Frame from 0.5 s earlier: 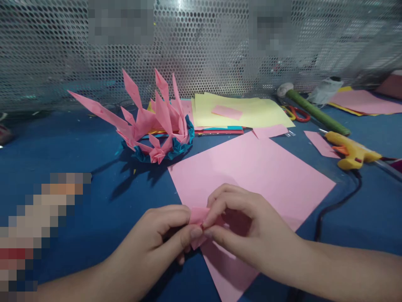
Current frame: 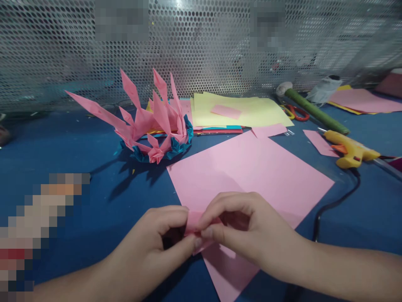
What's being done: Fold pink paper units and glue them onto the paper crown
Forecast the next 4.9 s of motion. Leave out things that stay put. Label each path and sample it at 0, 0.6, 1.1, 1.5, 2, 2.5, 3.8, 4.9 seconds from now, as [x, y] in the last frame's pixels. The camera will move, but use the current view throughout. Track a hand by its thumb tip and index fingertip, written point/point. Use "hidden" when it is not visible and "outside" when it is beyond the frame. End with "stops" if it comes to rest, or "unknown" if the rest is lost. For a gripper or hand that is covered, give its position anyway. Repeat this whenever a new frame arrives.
small folded pink paper unit: [195, 226] [199, 242] [205, 228] [206, 239] [202, 245] [198, 238] [206, 252] [204, 258]
left hand: [204, 238]/[201, 258] [195, 220]/[198, 245] [200, 244]/[217, 238] [211, 241]/[218, 266] [201, 226]/[189, 278] [195, 223]/[202, 260] [202, 235]/[186, 265] [201, 234]/[181, 266]
right hand: [203, 235]/[201, 236] [218, 228]/[191, 226] [218, 230]/[217, 229] [210, 245]/[191, 236] [202, 246]/[196, 214] [211, 219]/[193, 213] [219, 249]/[207, 244] [204, 233]/[219, 258]

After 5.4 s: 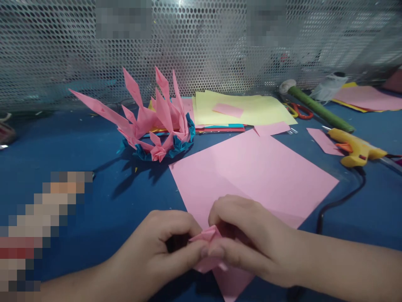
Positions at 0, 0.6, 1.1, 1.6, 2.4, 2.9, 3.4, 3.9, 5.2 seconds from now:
small folded pink paper unit: [208, 243] [201, 238] [196, 213] [199, 214] [199, 220] [198, 231] [202, 235] [203, 227] [205, 219]
left hand: [208, 241]/[192, 267] [204, 226]/[190, 259] [198, 202]/[190, 218] [201, 215]/[192, 230] [208, 227]/[192, 237] [208, 224]/[189, 219] [209, 235]/[186, 224] [205, 219]/[203, 219] [207, 228]/[217, 210]
right hand: [201, 256]/[225, 246] [198, 250]/[219, 254] [210, 226]/[202, 234] [201, 228]/[210, 232] [199, 236]/[214, 230] [202, 248]/[200, 256] [217, 258]/[200, 294] [206, 244]/[205, 239] [207, 229]/[206, 208]

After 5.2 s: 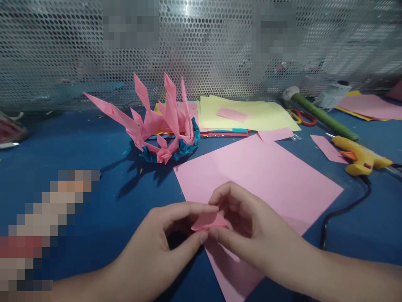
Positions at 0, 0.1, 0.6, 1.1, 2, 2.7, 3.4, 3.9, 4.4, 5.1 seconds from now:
small folded pink paper unit: [209, 222] [210, 224] [208, 220] [213, 224] [208, 211] [211, 216] [210, 216] [208, 223] [207, 214] [202, 219]
left hand: [211, 231]/[222, 214] [208, 233]/[219, 206] [207, 229]/[194, 199] [202, 234]/[200, 231] [209, 225]/[205, 225] [213, 229]/[215, 221] [210, 225]/[214, 218] [209, 230]/[196, 224] [200, 229]/[219, 236] [211, 225]/[181, 233]
right hand: [212, 233]/[211, 212] [213, 233]/[207, 203] [204, 233]/[208, 220] [202, 246]/[203, 216] [205, 222]/[208, 226] [201, 228]/[210, 240] [203, 230]/[210, 236] [214, 240]/[212, 234] [215, 231]/[211, 224] [209, 232]/[208, 231]

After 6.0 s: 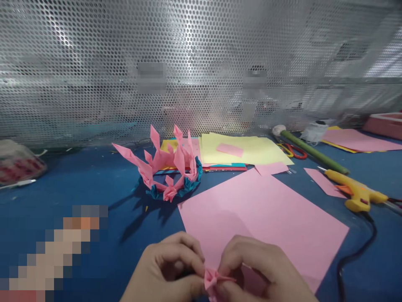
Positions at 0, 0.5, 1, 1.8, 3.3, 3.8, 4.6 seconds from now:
small folded pink paper unit: [212, 280] [211, 272] [210, 265] [211, 263] [210, 268] [212, 282] [212, 261]

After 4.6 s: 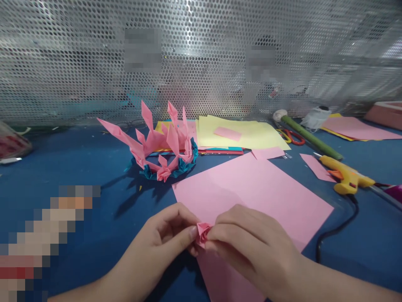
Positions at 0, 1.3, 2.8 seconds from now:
small folded pink paper unit: [202, 234] [205, 245] [208, 268]
left hand: [209, 229]/[203, 238] [210, 242]/[217, 232] [211, 260]/[206, 276]
right hand: [211, 243]/[209, 241] [223, 239]/[222, 261] [230, 277]/[218, 280]

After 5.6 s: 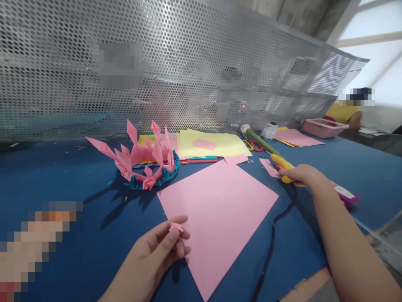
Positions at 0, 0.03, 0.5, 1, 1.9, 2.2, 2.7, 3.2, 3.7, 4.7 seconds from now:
small folded pink paper unit: [177, 228] [177, 228] [168, 214] [170, 214] [172, 217] stops
yellow hot glue gun: [284, 165] [284, 163] [247, 149] [226, 161] [212, 180] [210, 184] [210, 184] [211, 184] stops
left hand: [183, 223]/[187, 221] [183, 223]/[187, 220] [179, 211]/[178, 204] [179, 211]/[174, 207] [179, 213]/[176, 219] [180, 215]/[175, 218] [182, 213]/[175, 217] [181, 215]/[175, 217] [181, 217]/[176, 218] [179, 214]/[176, 217]
right hand: [277, 167]/[280, 165] [277, 166]/[280, 164] [242, 162]/[243, 159] [228, 179]/[231, 174] [218, 189]/[226, 192] [219, 191]/[227, 195] [220, 191]/[228, 195] [221, 190]/[228, 195] [222, 191]/[229, 196] [225, 189]/[230, 197]

